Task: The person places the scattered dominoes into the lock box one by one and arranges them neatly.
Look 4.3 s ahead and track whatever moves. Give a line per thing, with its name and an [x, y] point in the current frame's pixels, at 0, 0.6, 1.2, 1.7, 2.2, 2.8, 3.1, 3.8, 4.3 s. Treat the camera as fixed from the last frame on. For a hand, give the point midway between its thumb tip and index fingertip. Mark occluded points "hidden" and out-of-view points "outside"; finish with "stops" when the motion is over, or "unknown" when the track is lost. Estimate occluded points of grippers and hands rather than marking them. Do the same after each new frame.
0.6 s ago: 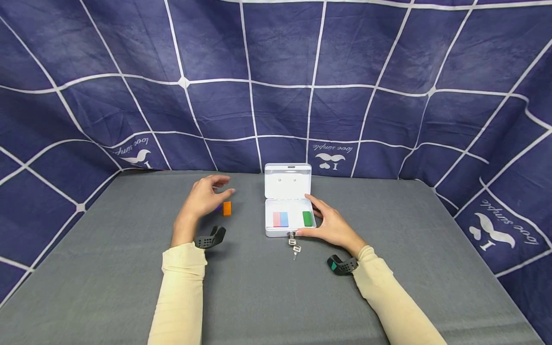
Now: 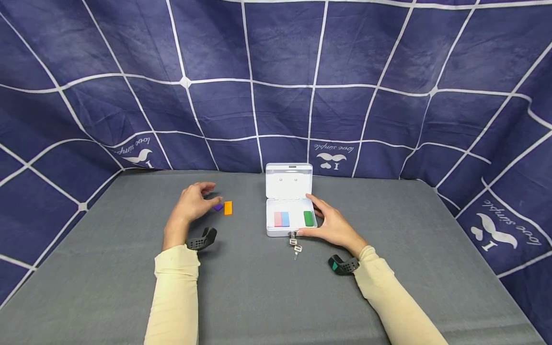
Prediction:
purple domino: [217, 207] [215, 203] [216, 203] [217, 202] [219, 200] [222, 197] [226, 194] [233, 190] [236, 190]
left hand: [211, 193] [210, 203] [211, 205] [213, 203] [214, 202] [217, 199] [221, 196] [228, 192] [232, 191]

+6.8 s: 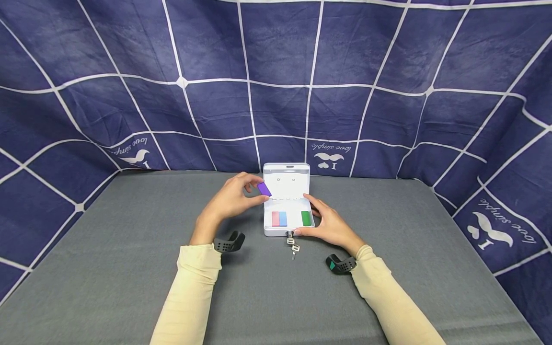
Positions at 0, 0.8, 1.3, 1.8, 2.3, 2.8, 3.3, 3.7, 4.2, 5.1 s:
purple domino: [264, 190] [275, 194] [281, 199] [287, 203] [294, 208] [297, 212] [299, 212] [299, 214] stops
left hand: [262, 193] [272, 198] [279, 202] [286, 206] [292, 213] [295, 217] stops

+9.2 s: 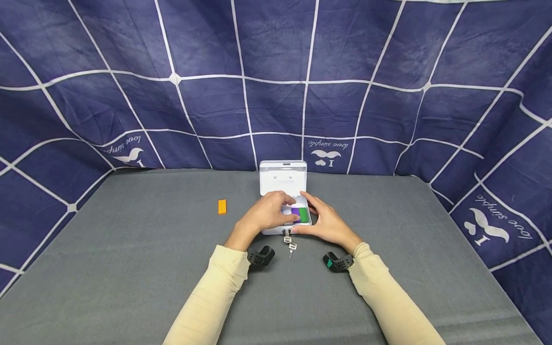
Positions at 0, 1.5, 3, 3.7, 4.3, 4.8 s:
left hand: [294, 213] [282, 196] [228, 188] [220, 198] [220, 203] [219, 207]

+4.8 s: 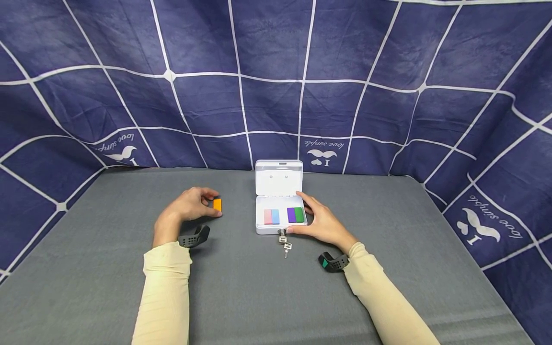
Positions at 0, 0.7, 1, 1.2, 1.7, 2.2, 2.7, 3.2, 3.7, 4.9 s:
orange domino: [217, 205] [217, 205] [217, 205] [218, 204] [219, 202] [221, 200] [230, 193] [238, 189] [247, 189] [276, 200]
left hand: [214, 206] [215, 207] [215, 208] [215, 207] [216, 205] [218, 202] [228, 196] [237, 192] [247, 192] [275, 203]

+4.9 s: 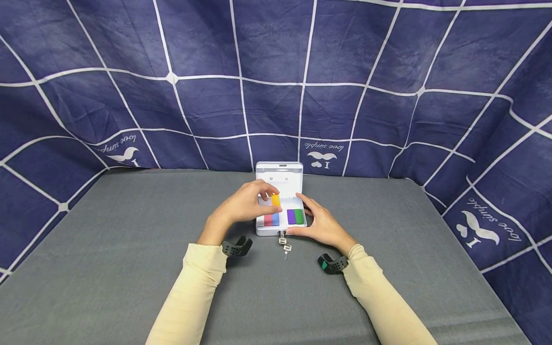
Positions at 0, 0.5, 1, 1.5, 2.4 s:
orange domino: [276, 201] [282, 208] [284, 212] stops
left hand: [275, 204] [282, 210] [284, 215] [284, 218] [284, 220]

